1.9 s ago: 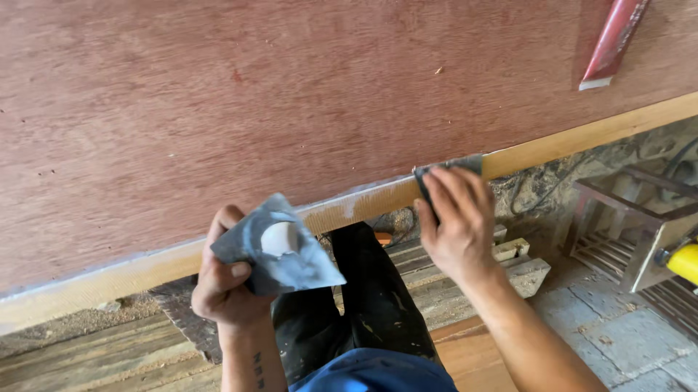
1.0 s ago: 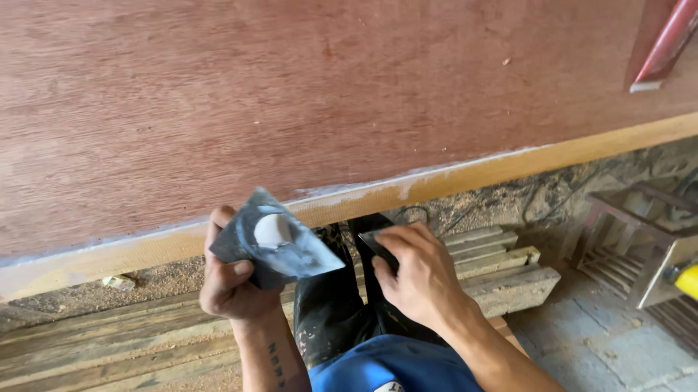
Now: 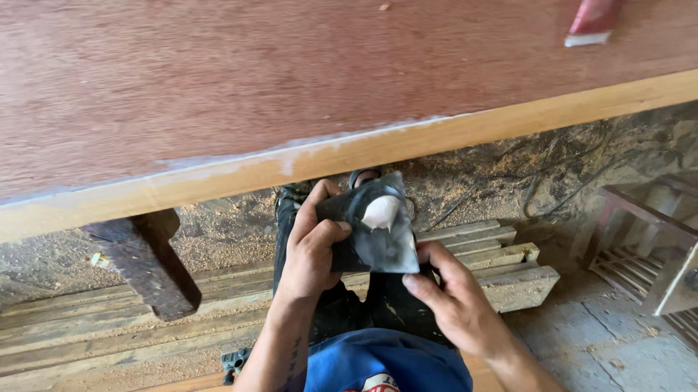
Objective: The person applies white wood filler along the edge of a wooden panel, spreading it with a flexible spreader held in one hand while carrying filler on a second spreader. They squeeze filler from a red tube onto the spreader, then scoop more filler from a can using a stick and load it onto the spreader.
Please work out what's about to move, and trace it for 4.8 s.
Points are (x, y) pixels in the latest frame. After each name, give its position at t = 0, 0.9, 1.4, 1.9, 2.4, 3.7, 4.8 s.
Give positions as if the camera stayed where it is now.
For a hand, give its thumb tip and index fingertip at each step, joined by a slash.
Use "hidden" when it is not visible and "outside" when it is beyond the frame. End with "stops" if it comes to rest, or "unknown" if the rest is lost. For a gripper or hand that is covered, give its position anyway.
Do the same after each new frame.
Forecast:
wide dark metal spreader: (371, 226) (501, 245) (458, 223) (351, 168) (352, 172) (492, 173) (401, 190)
smaller dark metal spreader: (416, 242) (518, 242) (482, 250) (495, 126) (521, 122) (656, 97) (560, 133)
left hand: (346, 226)/(347, 207) (486, 240)/(506, 211) (447, 211)/(457, 194) (312, 183)/(329, 142) (315, 186)/(336, 143) (463, 183)/(464, 152) (366, 210)/(376, 170)
right hand: (411, 275)/(404, 265) (526, 271)/(525, 255) (500, 261)/(493, 250) (471, 160)/(472, 134) (493, 144)/(492, 129) (610, 128)/(613, 110) (551, 144)/(547, 124)

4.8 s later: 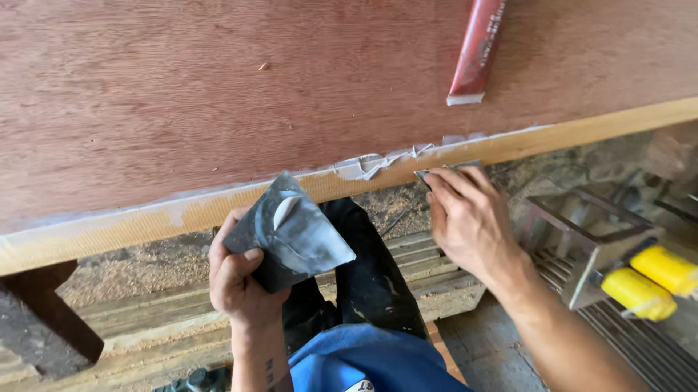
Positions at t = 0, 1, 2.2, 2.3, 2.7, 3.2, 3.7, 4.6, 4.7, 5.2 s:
wide dark metal spreader: (288, 235) (199, 252) (297, 252) (276, 247) (277, 253) (225, 247) (200, 242) (389, 203) (393, 197) (393, 196)
smaller dark metal spreader: (445, 174) (378, 169) (399, 166) (401, 166) (398, 149) (368, 155) (434, 150) (527, 144) (530, 145) (513, 148)
left hand: (248, 260)/(264, 215) (145, 273)/(184, 218) (256, 264)/(273, 224) (240, 267)/(256, 226) (237, 268)/(256, 227) (186, 264)/(204, 224) (156, 267)/(183, 222) (359, 215)/(368, 175) (365, 217)/(370, 178) (366, 211)/(373, 177)
right hand: (438, 185)/(434, 165) (388, 179)/(381, 163) (379, 263)/(374, 238) (405, 183)/(402, 163) (408, 171)/(404, 162) (359, 164)/(358, 162) (388, 205)/(386, 193) (510, 160)/(512, 148) (512, 160)/(513, 148) (490, 170)/(495, 157)

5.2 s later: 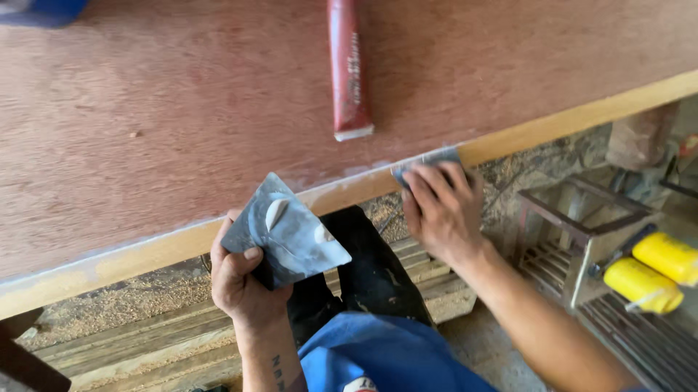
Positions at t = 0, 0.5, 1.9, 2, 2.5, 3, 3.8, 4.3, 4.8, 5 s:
wide dark metal spreader: (284, 235) (241, 229) (196, 224) (189, 226) (256, 249) (284, 218) (309, 221) (326, 230) (316, 228) (304, 230)
smaller dark metal spreader: (426, 167) (422, 180) (385, 198) (380, 204) (332, 273) (424, 171) (462, 161) (497, 149) (453, 138) (412, 185)
left hand: (250, 255)/(262, 218) (199, 249)/(217, 211) (146, 241)/(166, 205) (141, 253)/(160, 207) (223, 275)/(243, 234) (260, 241)/(264, 210) (286, 237)/(289, 208) (306, 242)/(310, 211) (291, 244)/(295, 215) (281, 248)/(280, 220)
right hand: (407, 190)/(411, 177) (403, 200)/(404, 181) (370, 212)/(368, 196) (356, 240)/(351, 222) (321, 315)/(311, 290) (416, 190)/(409, 173) (449, 179)/(444, 164) (484, 169)/(479, 150) (441, 160)/(439, 143) (399, 201)/(395, 182)

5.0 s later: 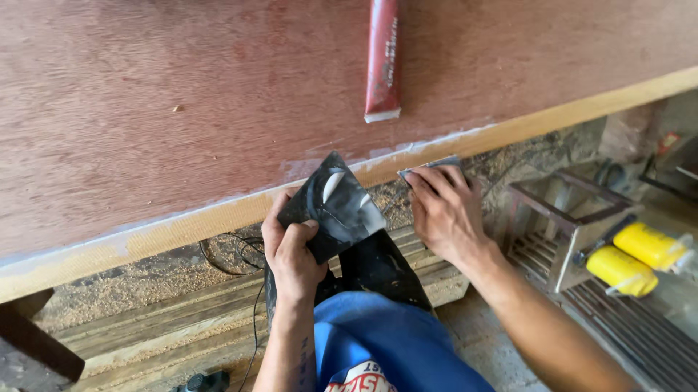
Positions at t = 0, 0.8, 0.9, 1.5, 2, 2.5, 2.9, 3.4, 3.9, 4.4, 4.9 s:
wide dark metal spreader: (330, 210) (352, 208) (365, 208) (550, 219) (667, 238) (655, 225) (662, 228) (685, 281) (681, 285) (612, 222) (597, 183)
smaller dark metal spreader: (430, 170) (468, 281) (479, 291) outside outside outside (689, 204) outside outside (664, 243) outside
left hand: (309, 227)/(308, 200) (319, 221)/(308, 170) (334, 216)/(331, 165) (519, 234)/(537, 173) (645, 232)/(673, 201) (635, 209)/(648, 197) (654, 220)/(675, 164) outside/(693, 223) outside (637, 179)/(635, 199) (616, 142)/(616, 154)
right hand: (416, 184)/(413, 167) (526, 302)/(468, 241) (516, 311)/(472, 243) outside outside outside outside outside outside (689, 229)/(679, 209) outside

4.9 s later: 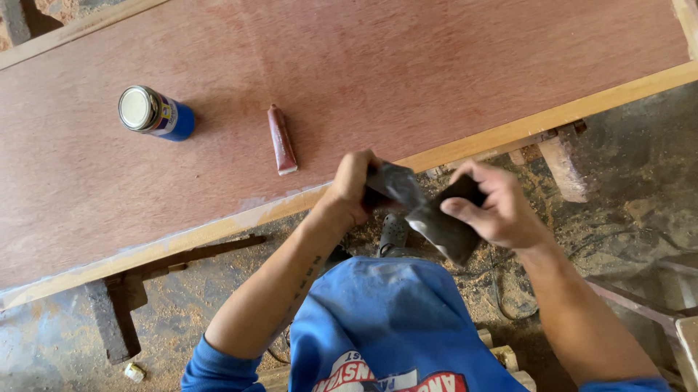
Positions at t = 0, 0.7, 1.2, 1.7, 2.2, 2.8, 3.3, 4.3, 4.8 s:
wide dark metal spreader: (393, 187) (415, 163) (416, 166) (397, 156) (383, 176) (398, 197) (397, 203) (319, 155) (360, 128)
smaller dark metal spreader: (449, 221) (526, 193) (468, 189) (485, 168) (500, 150) (488, 187) (467, 209) (456, 231) (378, 209)
left hand: (377, 158)/(395, 167) (378, 158)/(391, 127) (388, 161)/(402, 126) (363, 152)/(375, 121) (352, 169)/(377, 142) (371, 174)/(382, 166) (378, 172)/(392, 173) (300, 157)/(304, 143) (349, 127)/(348, 113)
right hand: (449, 211)/(453, 204) (532, 223)/(575, 219) (465, 210)/(482, 205) (450, 191)/(449, 184) (516, 147)/(542, 143) (474, 175)/(486, 145) (454, 202)/(465, 181) (461, 234)/(470, 227) (405, 200)/(382, 195)

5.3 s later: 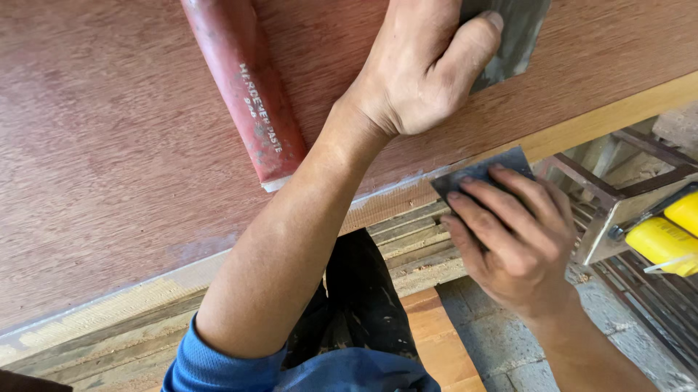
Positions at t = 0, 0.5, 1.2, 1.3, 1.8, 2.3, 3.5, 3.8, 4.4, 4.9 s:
wide dark metal spreader: (506, 33) (506, 40) (496, 35) (491, 36) (469, 24) (452, 20) (397, 124) (380, 137) (378, 124) (474, 76)
smaller dark metal spreader: (483, 181) (494, 174) (549, 140) (549, 141) (578, 136) (593, 129) (454, 190) (443, 189) (417, 195) (573, 163)
left hand: (492, 22)/outside (489, 15)/(481, 39) (468, 21)/(480, 16) (457, 19)/(463, 28) (425, 20)/outside (422, 28)/outside (356, 151)/(378, 75) (338, 162)/(351, 92) (335, 159)/(348, 93) (429, 105)/(443, 41)
right hand: (447, 212)/(454, 195) (461, 200)/(465, 186) (512, 169)/(517, 156) (518, 172)/(522, 159) (549, 164)/(552, 153) (565, 159)/(566, 145) (433, 217)/(428, 196) (424, 213)/(419, 193) (393, 226)/(389, 207) (566, 178)/(563, 160)

